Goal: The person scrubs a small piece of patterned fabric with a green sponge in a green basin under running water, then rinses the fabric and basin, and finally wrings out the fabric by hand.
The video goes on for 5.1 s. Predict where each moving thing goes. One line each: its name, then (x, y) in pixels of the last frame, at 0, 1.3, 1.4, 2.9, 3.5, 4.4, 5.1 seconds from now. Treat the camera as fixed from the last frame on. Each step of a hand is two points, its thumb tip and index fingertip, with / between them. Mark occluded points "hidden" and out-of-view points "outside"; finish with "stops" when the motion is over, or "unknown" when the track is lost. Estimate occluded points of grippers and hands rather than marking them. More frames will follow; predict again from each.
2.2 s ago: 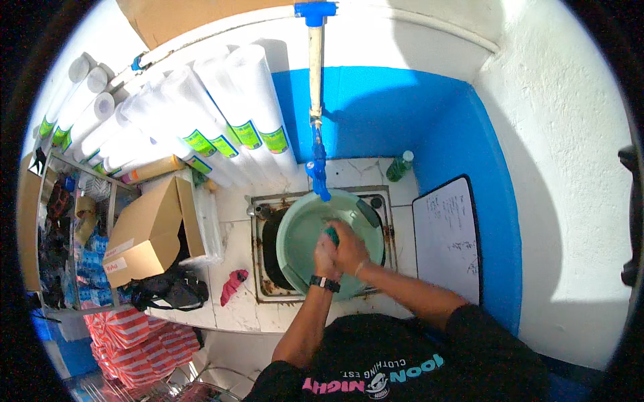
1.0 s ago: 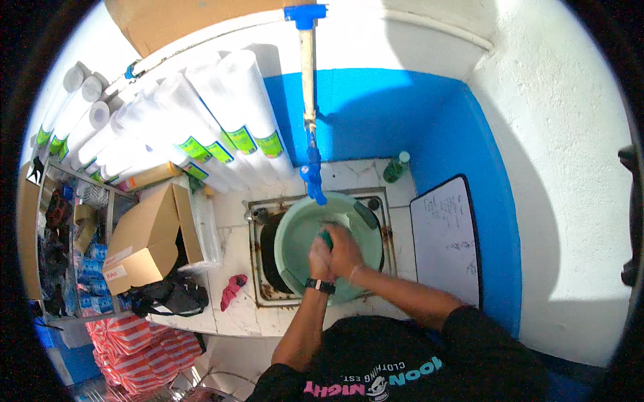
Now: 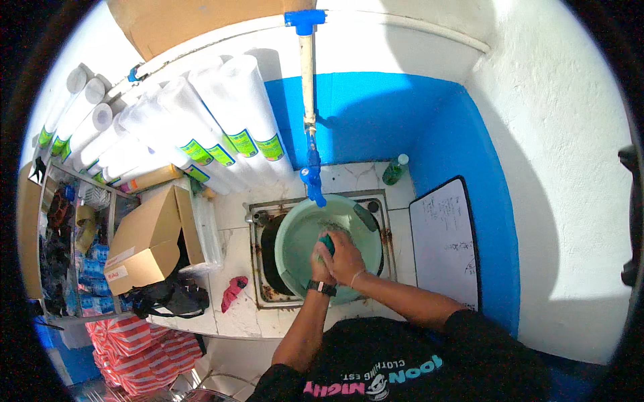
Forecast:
green scrubbing sponge: (327, 244) (371, 218) (371, 217) (333, 225) (326, 236) (324, 245) (317, 249)
left hand: (321, 238)/(334, 228) (328, 242)/(330, 237) (330, 244)/(332, 239) (324, 225)/(338, 220) (322, 236)/(335, 226) (324, 232)/(335, 230) (319, 234)/(331, 229)
right hand: (323, 241)/(333, 224) (374, 234)/(360, 222) (376, 231)/(362, 220) (327, 232)/(335, 214) (320, 234)/(328, 218) (321, 247)/(324, 228) (320, 241)/(327, 225)

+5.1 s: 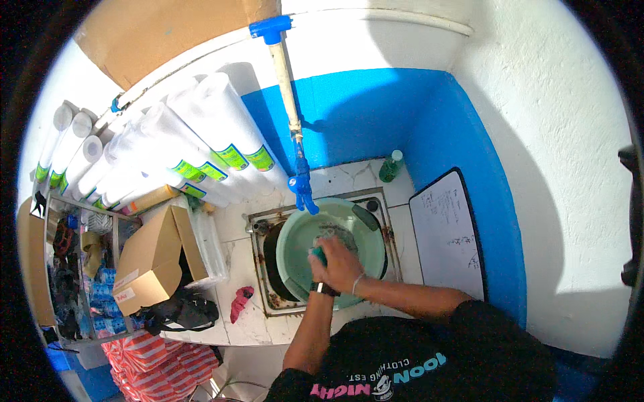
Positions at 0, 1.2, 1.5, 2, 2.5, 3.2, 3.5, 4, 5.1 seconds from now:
green scrubbing sponge: (318, 254) (328, 243) (353, 248) (333, 245) (325, 248) (357, 193) (345, 204) (345, 241) (360, 228)
patterned fabric strap: hidden hidden (327, 252) hidden hidden (336, 248) (327, 251) (320, 261) (318, 273)
left hand: (319, 239)/(332, 233) (320, 244)/(330, 239) (309, 241)/(319, 242) (319, 241)/(329, 236) (329, 240)/(334, 239) (327, 231)/(329, 238) (318, 236)/(322, 243) (310, 244)/(313, 253) (307, 259)/(311, 264)
right hand: (320, 246)/(326, 229) (322, 245)/(331, 231) (345, 237)/(344, 230) (321, 249)/(329, 235) (324, 241)/(329, 229) (351, 202)/(355, 181) (339, 217)/(345, 194) (338, 252)/(345, 233) (358, 239)/(368, 214)

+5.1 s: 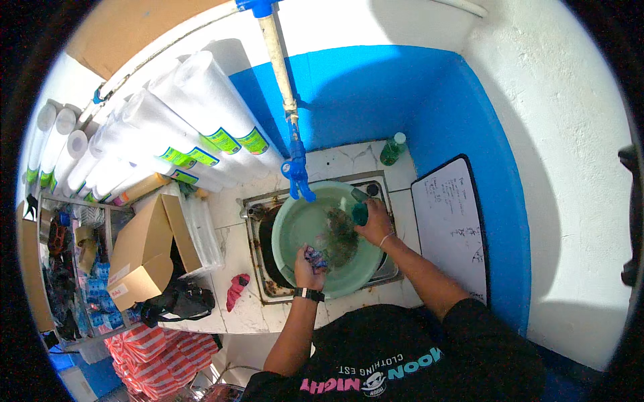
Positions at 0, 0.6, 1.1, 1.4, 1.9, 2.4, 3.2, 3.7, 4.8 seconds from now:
green scrubbing sponge: (359, 213) (378, 183) (396, 189) stops
patterned fabric strap: (316, 259) (326, 248) (324, 231) (326, 216) hidden hidden (322, 226) (334, 223) hidden
left hand: (304, 245)/(308, 251) (314, 234)/(319, 238) (313, 216)/(319, 219) (314, 204)/(323, 206) (321, 199)/(329, 202) (312, 212)/(325, 203) (295, 209)/(305, 208) (320, 217)/(317, 214) (334, 209)/(325, 202)
right hand: (357, 224)/(368, 198) (377, 196)/(388, 168) (311, 199)/(317, 164) (298, 179)/(294, 156) (324, 193)/(325, 175) (316, 219)/(317, 209) (330, 239)/(334, 229) (342, 210)/(340, 218) (328, 201)/(321, 209)

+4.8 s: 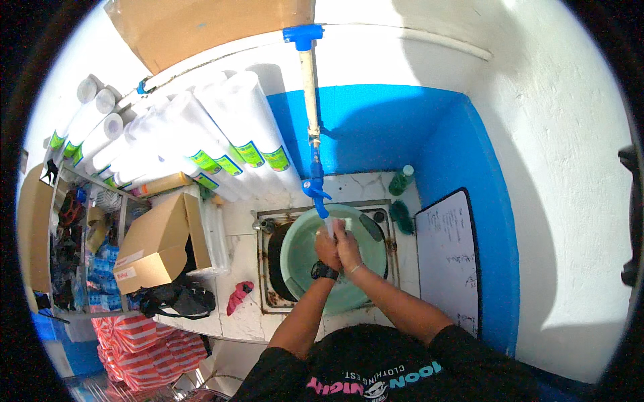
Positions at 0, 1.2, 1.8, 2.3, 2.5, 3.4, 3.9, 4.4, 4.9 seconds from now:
patterned fabric strap: hidden (364, 228) (359, 235) (340, 237) (341, 239) (344, 235) (341, 247) (339, 248) (350, 227)
left hand: (341, 231)/(333, 223) (304, 233)/(308, 229) (306, 235)/(318, 231) (333, 237)/(335, 236) (325, 236)/(333, 241) (334, 243)/(331, 234) (330, 238)/(337, 239) (329, 233)/(336, 235) (323, 231)/(335, 225)
right hand: (337, 222)/(329, 230) (426, 209)/(426, 218) (409, 206)/(409, 213) (341, 238)/(346, 230) (334, 244)/(341, 232) (355, 224)/(358, 223) (340, 234)/(343, 235) (338, 240)/(341, 242) (332, 242)/(333, 235)

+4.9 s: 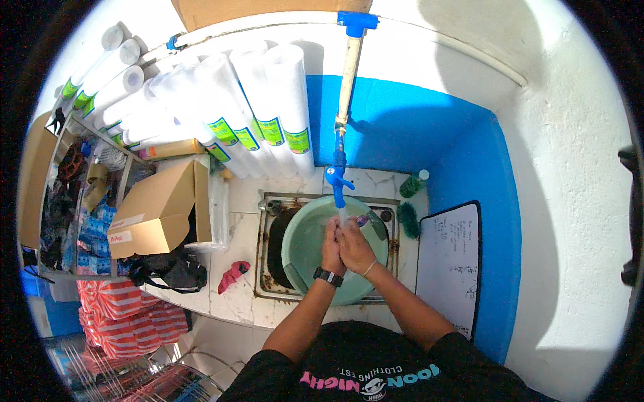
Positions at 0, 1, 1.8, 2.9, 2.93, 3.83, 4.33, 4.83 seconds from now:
patterned fabric strap: (358, 221) (344, 235) (351, 223) (294, 262) (294, 262) (306, 262) stops
green plastic basin: (335, 250) (335, 250) (335, 250) (334, 253) (335, 252) (358, 247) (361, 240) (346, 240)
left hand: (330, 220)/(343, 217) (336, 221)/(336, 213) (338, 223)/(352, 219) (298, 260)/(296, 265) (296, 259)/(294, 264) (306, 259)/(304, 257) stops
right hand: (339, 234)/(340, 227) (345, 225)/(343, 220) (346, 217)/(350, 209) (375, 270)/(386, 262) (374, 270)/(386, 263) (380, 269)/(385, 266) (378, 277)/(385, 276) (368, 285)/(376, 284)

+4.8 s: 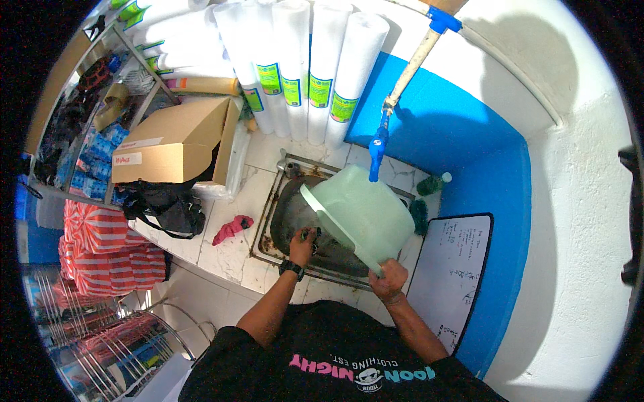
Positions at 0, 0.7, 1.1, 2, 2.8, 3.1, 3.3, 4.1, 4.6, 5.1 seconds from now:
patterned fabric strap: (312, 235) (300, 222) (308, 222) (359, 211) (351, 209) hidden hidden hidden hidden (357, 218)
green plastic basin: (361, 218) (353, 226) (348, 230) stops
left hand: (313, 230)/(309, 228) (300, 217)/(299, 218) (311, 219)/(310, 216) (352, 188)/(364, 194) (353, 209)/(364, 206) (351, 213)/(360, 209) (354, 213)/(359, 211) (350, 211)/(359, 211) (353, 215)/(352, 213) (352, 215)/(354, 211)
right hand: (371, 268)/(379, 269) (388, 260)/(392, 251) (383, 258)/(397, 252) (389, 156)/(385, 146) (347, 217)/(353, 203) (352, 219)/(356, 204) (347, 222)/(349, 215) (352, 217)/(352, 204) (352, 217)/(352, 209) (356, 213)/(355, 212)

